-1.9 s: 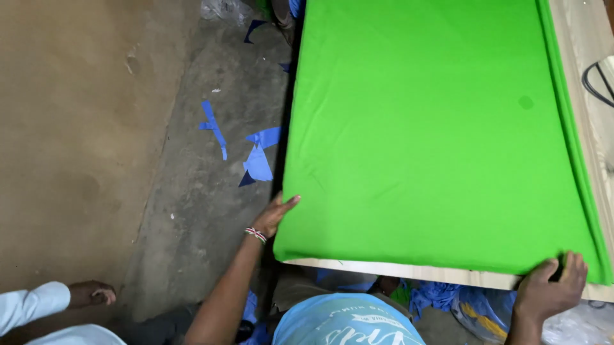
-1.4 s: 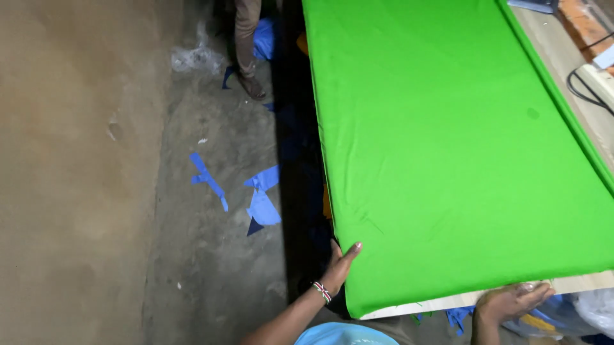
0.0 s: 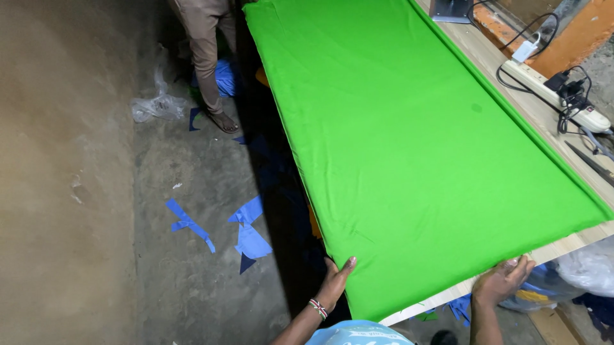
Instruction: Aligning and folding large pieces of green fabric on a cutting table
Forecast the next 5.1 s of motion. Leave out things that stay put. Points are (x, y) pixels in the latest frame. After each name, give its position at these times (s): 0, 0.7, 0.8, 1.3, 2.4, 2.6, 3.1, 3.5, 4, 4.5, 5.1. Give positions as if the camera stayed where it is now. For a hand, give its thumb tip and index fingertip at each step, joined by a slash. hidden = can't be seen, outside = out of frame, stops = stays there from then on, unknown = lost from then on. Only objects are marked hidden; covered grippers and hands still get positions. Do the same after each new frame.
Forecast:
left hand: (352, 258)/(326, 254) (352, 258)/(338, 249) (352, 259)/(338, 250) (351, 260)/(336, 251) (352, 259)/(332, 252) (352, 259)/(334, 251) (352, 259)/(330, 252) (352, 259)/(339, 250) stops

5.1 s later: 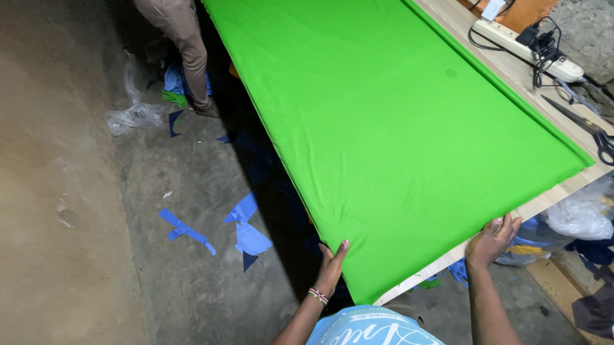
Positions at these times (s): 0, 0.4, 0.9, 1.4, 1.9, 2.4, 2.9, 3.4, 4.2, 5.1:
left hand: (345, 242)/(328, 236) (345, 242)/(330, 236) (344, 242)/(329, 235) (344, 243)/(328, 236) (342, 243)/(318, 239) (342, 242)/(325, 233) (344, 242)/(321, 240) (345, 240)/(319, 235) (346, 251)/(319, 247) (298, 266)/(301, 267)
right hand: (501, 219)/(508, 213) (501, 219)/(508, 213) (500, 220)/(508, 213) (500, 220)/(508, 214) (502, 222)/(513, 213) (501, 220)/(512, 212) (503, 220)/(511, 212) (500, 219)/(508, 211) (491, 220)/(507, 218) (340, 260)/(340, 250)

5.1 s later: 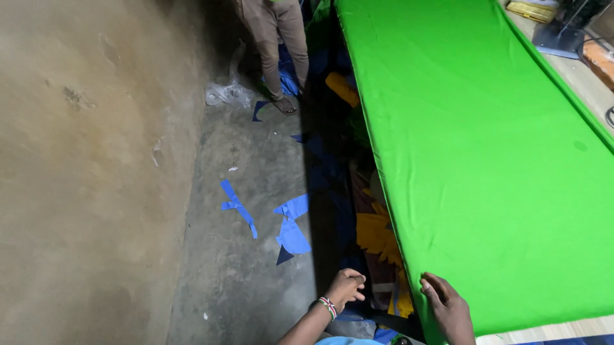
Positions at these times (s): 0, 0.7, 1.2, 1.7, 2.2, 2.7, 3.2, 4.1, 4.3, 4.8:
left hand: (365, 275)/(365, 279) (350, 270)/(354, 271) (359, 271)/(361, 274) (387, 278)/(400, 286) (383, 260)/(400, 272) (392, 268)/(396, 269) (427, 282)/(431, 272) (442, 304)/(451, 275) (438, 294)/(443, 272) (369, 254)/(368, 245)
right hand: (424, 285)/(422, 276) (365, 288)/(364, 280) (361, 294)/(359, 287) (373, 287)/(370, 293) (393, 269)/(387, 294) (427, 283)/(440, 278) (434, 313)/(436, 310) (464, 272)/(459, 268) (470, 250)/(462, 250) (440, 225)/(433, 223)

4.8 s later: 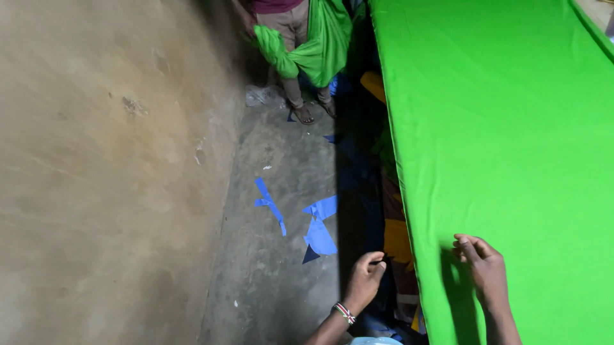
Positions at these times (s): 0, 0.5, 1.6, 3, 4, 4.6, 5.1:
long loose green fabric piece: (317, 48) (317, 48) (365, 191) (224, 257) (327, 248) (281, 243) (337, 282)
left hand: (384, 264)/(384, 255) (332, 194)/(345, 190) (321, 236)/(330, 237) outside (286, 240)/(294, 248) (328, 285)/(342, 285) (349, 300)/(337, 317)
right hand: (463, 242)/(456, 239) (529, 180)/(493, 163) (432, 248)/(421, 234) (338, 281)/(327, 282) (491, 311)/(484, 295) (335, 319)/(333, 297) (424, 333)/(440, 308)

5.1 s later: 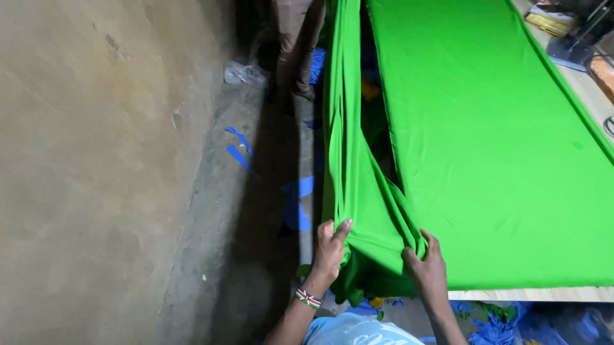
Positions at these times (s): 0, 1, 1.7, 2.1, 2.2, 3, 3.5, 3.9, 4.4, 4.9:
long loose green fabric piece: (357, 177) (360, 210) (347, 201) (390, 219) (391, 220) (400, 219) (398, 227) (406, 227) (401, 228) (406, 230)
left hand: (349, 219)/(337, 234) (312, 233)/(305, 252) (302, 223)/(303, 221) (316, 236)/(315, 226) (313, 239)/(312, 229) (364, 308)/(362, 298) (368, 319)/(366, 309) outside/(377, 332) (378, 340)/(373, 331) (367, 332)/(365, 320)
right hand: (408, 251)/(421, 233) outside outside outside outside outside outside outside outside outside

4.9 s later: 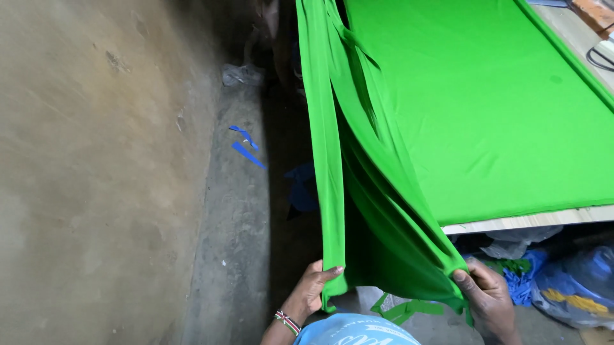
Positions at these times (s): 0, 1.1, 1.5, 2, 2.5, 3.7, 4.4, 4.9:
long loose green fabric piece: (365, 172) (372, 180) (374, 180) (369, 180) (366, 183) (308, 169) (320, 153) (335, 125)
left hand: (342, 267)/(343, 260) (339, 257)/(340, 251) (338, 262)/(340, 255) (319, 246)/(322, 239) (288, 240)/(289, 234) (201, 225)/(207, 219) (290, 236)/(286, 232) (323, 224)/(325, 212)
right hand: (456, 273)/(453, 282) (451, 276)/(453, 290) (455, 274)/(447, 277) (451, 277)/(444, 281) (461, 277)/(454, 274) (469, 252)/(464, 260) (399, 226)/(400, 238) (431, 220)/(428, 221)

